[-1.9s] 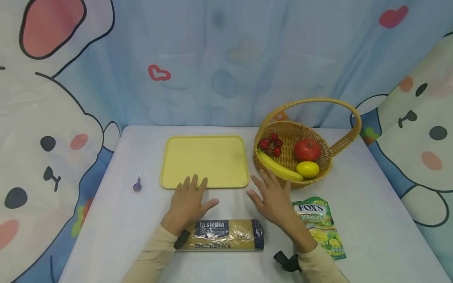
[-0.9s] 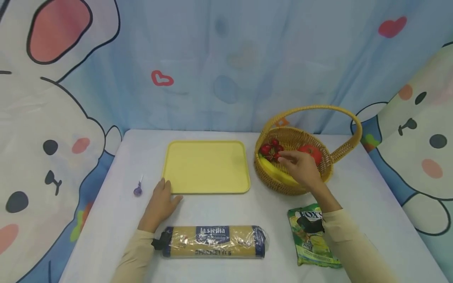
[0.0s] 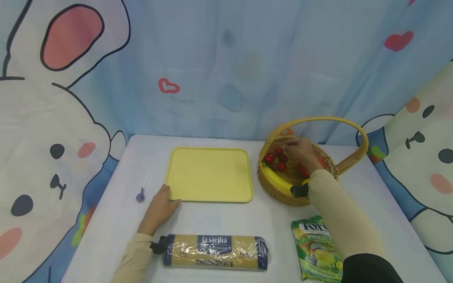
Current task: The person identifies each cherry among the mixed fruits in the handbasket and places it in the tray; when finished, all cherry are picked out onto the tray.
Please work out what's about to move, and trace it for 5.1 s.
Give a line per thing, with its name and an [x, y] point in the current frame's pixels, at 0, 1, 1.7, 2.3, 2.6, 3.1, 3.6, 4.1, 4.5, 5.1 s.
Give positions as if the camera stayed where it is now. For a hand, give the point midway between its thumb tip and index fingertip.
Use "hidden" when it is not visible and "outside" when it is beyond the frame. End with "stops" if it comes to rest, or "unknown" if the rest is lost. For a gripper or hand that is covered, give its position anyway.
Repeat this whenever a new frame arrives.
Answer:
red cherry: [279, 151] [278, 152] [285, 154] [266, 180] [236, 180] [202, 175] [181, 167] stops
right hand: [295, 146] [290, 150] [296, 153] [277, 179] [248, 179] [215, 174] [195, 165] [192, 165] [196, 164] [213, 177]

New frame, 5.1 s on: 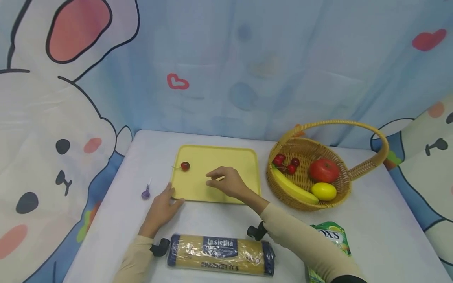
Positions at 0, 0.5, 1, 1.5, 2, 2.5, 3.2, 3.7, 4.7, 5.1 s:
red cherry: [295, 162] [295, 162] [295, 162] [295, 162] [292, 162] [290, 161] [292, 156] [288, 166] [225, 175] [208, 173]
right hand: [220, 178] [260, 176] [303, 146] [308, 151] [302, 157] [299, 159] [303, 155] [299, 165] [237, 174] [220, 171]

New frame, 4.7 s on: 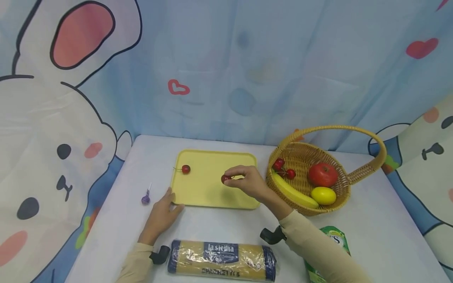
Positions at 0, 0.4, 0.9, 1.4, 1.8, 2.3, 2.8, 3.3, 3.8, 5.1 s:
red cherry: [225, 179] [208, 177] [200, 170] stops
red cherry: [280, 162] [280, 162] [280, 162] [280, 162] [280, 162] [280, 162] [280, 162] [280, 162] [280, 162] [292, 156]
right hand: [237, 178] [220, 175] [212, 169] [210, 168] [213, 168] [238, 170] [283, 166] [295, 154] [291, 160] [303, 155]

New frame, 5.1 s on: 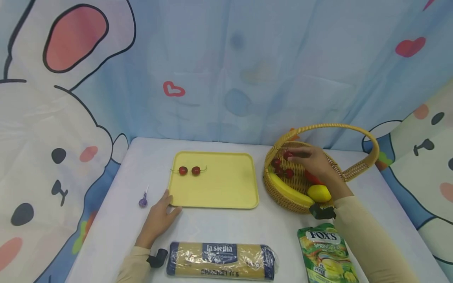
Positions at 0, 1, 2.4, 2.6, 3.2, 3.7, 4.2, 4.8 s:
red cherry: [288, 155] [239, 178] [210, 170] stops
right hand: [299, 153] [251, 176] [224, 167] [224, 167] [244, 183] [288, 169] [290, 156] [287, 160]

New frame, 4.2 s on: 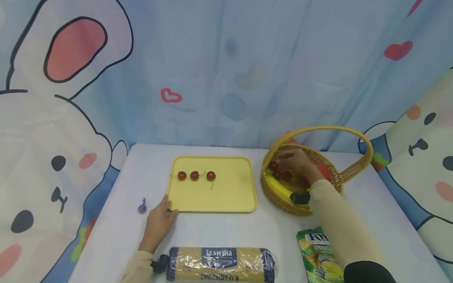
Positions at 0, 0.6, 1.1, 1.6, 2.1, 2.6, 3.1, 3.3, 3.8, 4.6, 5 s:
red cherry: [273, 166] [274, 166] [274, 166] [280, 161] [269, 175] [233, 182] [226, 176] stops
right hand: [288, 158] [284, 163] [285, 161] [290, 159] [279, 175] [244, 180] [238, 174] [237, 172] [238, 172] [288, 176] [291, 162]

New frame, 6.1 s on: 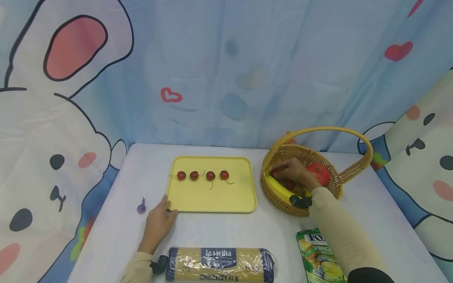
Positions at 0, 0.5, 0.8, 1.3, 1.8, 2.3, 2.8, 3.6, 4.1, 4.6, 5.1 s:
red cherry: [275, 173] [276, 164] [275, 169] [243, 191] [198, 189] [182, 190] stops
right hand: [284, 172] [288, 163] [285, 168] [254, 189] [211, 188] [195, 187] [194, 186] [263, 195] [293, 163] [298, 179] [294, 178]

